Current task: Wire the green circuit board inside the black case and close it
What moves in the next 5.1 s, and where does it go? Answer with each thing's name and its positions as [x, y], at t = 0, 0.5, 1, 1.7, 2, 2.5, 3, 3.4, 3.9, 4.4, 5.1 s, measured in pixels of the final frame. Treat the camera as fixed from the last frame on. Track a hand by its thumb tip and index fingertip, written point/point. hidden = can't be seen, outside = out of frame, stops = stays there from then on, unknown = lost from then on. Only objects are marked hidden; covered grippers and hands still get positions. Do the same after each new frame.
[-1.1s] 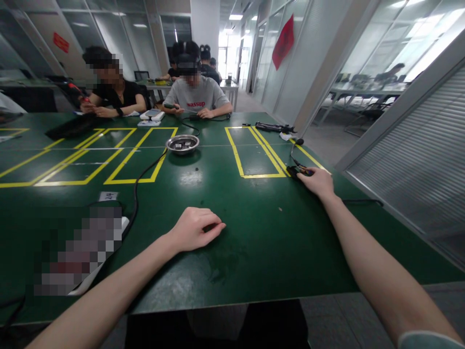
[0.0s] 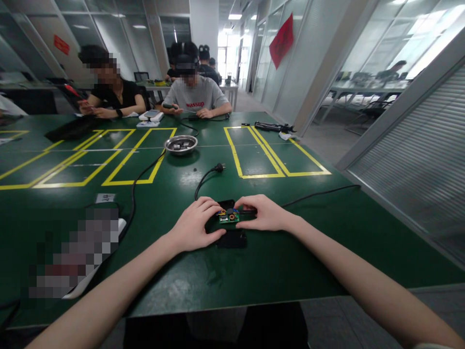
black case bottom half: [232, 239] [232, 239] [232, 239] [232, 239] [232, 239] [228, 221] [227, 221] [227, 221] [226, 214] stops
left hand: [223, 231]/[225, 214] [220, 226]/[223, 215] [219, 220]/[221, 214] [217, 213]/[214, 210] [216, 223]/[217, 222] [214, 216]/[215, 216] [212, 216]/[217, 218] [212, 216]/[215, 220] [208, 213]/[210, 216] [208, 212]/[213, 210] [208, 207]/[213, 191]
right hand: [236, 226]/[235, 212] [233, 225]/[232, 215] [234, 226]/[234, 215] [236, 213]/[233, 205] [243, 221]/[249, 221] [240, 215]/[240, 216] [240, 222]/[251, 219] [239, 221]/[249, 221] [238, 210]/[241, 214] [235, 200]/[230, 195] [236, 202]/[231, 195]

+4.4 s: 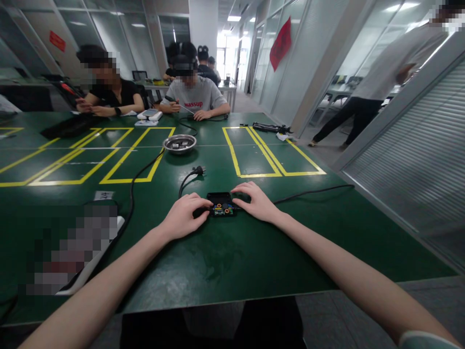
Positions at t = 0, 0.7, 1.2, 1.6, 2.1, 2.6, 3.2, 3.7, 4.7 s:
black case lid: [219, 198] [222, 197] [223, 197] [223, 200] [223, 202] [223, 208] [224, 210] [226, 208] [222, 206]
left hand: [206, 211]/[211, 208] [206, 205]/[211, 190] [207, 208]/[213, 195] [208, 209]/[214, 195] [208, 210]/[214, 198] [208, 217]/[217, 204] [212, 220]/[219, 207] [216, 216]/[221, 205] [220, 212]/[221, 205]
right hand: [233, 199]/[228, 194] [233, 201]/[229, 194] [235, 202]/[226, 192] [236, 201]/[228, 197] [236, 206]/[228, 201] [234, 217]/[229, 212] [233, 221]/[230, 214] [233, 223]/[226, 209] [232, 216]/[220, 210]

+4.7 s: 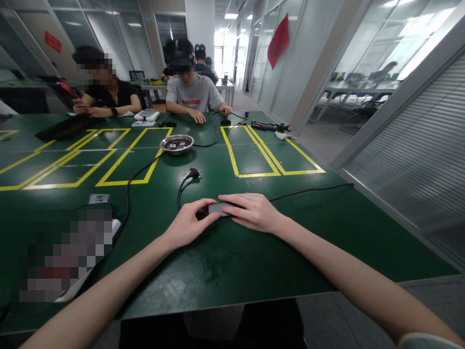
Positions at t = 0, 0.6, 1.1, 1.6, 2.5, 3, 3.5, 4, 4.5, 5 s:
green circuit board with power cord: hidden hidden hidden hidden hidden hidden [298, 169] [229, 217] [230, 208] [224, 216]
black case bottom half: [219, 213] [219, 213] [246, 176] [289, 169] [289, 169] [287, 173] [287, 173] [267, 192] [226, 230] [226, 230]
black case lid: [219, 207] [219, 208] [247, 172] [290, 165] [290, 166] [295, 168] [266, 186] [215, 217] [217, 209] [219, 202]
left hand: [218, 213]/[219, 205] [217, 215]/[217, 208] [211, 209]/[218, 195] [215, 219]/[219, 217] [214, 220]/[218, 223] [214, 220]/[218, 224] [215, 221]/[218, 225] [219, 224]/[224, 209] [218, 228]/[223, 204] [215, 222]/[220, 212]
right hand: [231, 217]/[218, 211] [225, 215]/[216, 204] [252, 173]/[246, 167] [291, 163]/[290, 159] [291, 169]/[295, 165] [293, 167]/[304, 159] [291, 172]/[294, 166] [230, 226]/[219, 214] [232, 214]/[234, 203] [227, 222]/[225, 210]

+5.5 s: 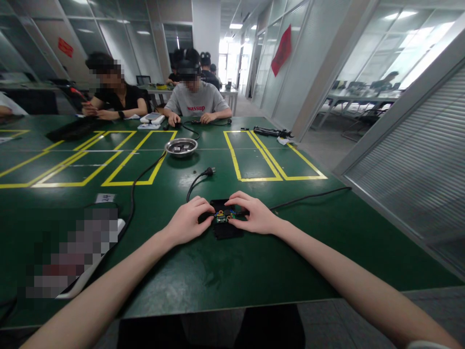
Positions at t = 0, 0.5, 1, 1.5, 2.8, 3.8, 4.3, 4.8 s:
green circuit board with power cord: [225, 216] [228, 227] [226, 224] stops
left hand: [210, 216]/[213, 216] [212, 229]/[215, 231] [211, 227]/[216, 227] [209, 224]/[215, 223] [209, 214]/[209, 218] [209, 209]/[211, 210] [209, 211]/[210, 213] [210, 211]/[210, 216]
right hand: [231, 221]/[224, 208] [240, 224]/[242, 227] [239, 223]/[239, 226] [239, 222]/[237, 222] [241, 207]/[236, 209] [233, 209]/[238, 208] stops

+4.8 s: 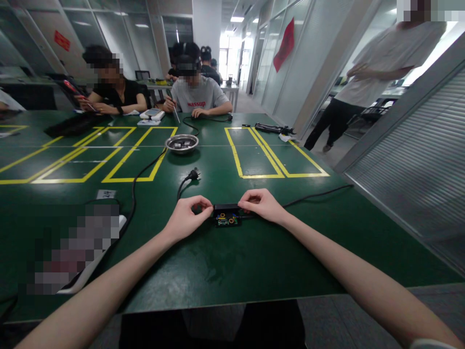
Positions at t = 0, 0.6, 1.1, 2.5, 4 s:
left hand: [211, 208]/[212, 212] [211, 217]/[211, 221] [219, 218]/[212, 218] [227, 224]/[222, 217] [227, 220]/[225, 211]
right hand: [235, 206]/[241, 208] [235, 217]/[246, 219] [234, 219]/[236, 211] [230, 227]/[232, 217] [231, 222]/[230, 215]

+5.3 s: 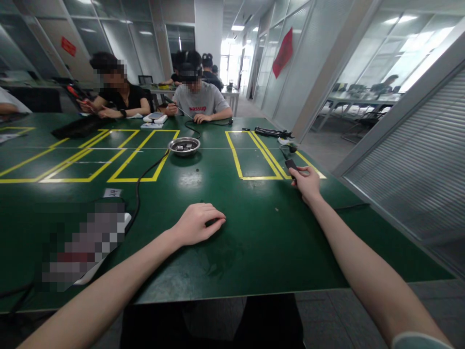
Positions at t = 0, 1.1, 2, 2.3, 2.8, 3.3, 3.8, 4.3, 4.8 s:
green circuit board with power cord: hidden hidden [302, 175] [300, 174] [283, 177] [235, 210] [231, 212] [231, 210] [231, 205]
black case bottom half: [291, 169] [292, 175] [290, 176] [286, 177] [273, 180] [234, 223] [234, 228] stops
black case lid: [291, 165] [293, 171] hidden hidden hidden hidden [213, 218] [214, 212] hidden
left hand: [223, 220]/[226, 223] [222, 222]/[225, 221] [222, 223]/[224, 225] [222, 223]/[224, 225] [222, 223]/[224, 226] [219, 218]/[226, 217] [213, 226]/[225, 210] [218, 214]/[224, 205] [215, 203]/[222, 197]
right hand: [288, 167]/[298, 171] [298, 176]/[300, 170] [296, 178]/[301, 170] [293, 178]/[297, 172] [277, 182]/[278, 171] [236, 218]/[225, 206] [231, 221]/[219, 207] [230, 219]/[220, 201] [230, 213]/[220, 198]

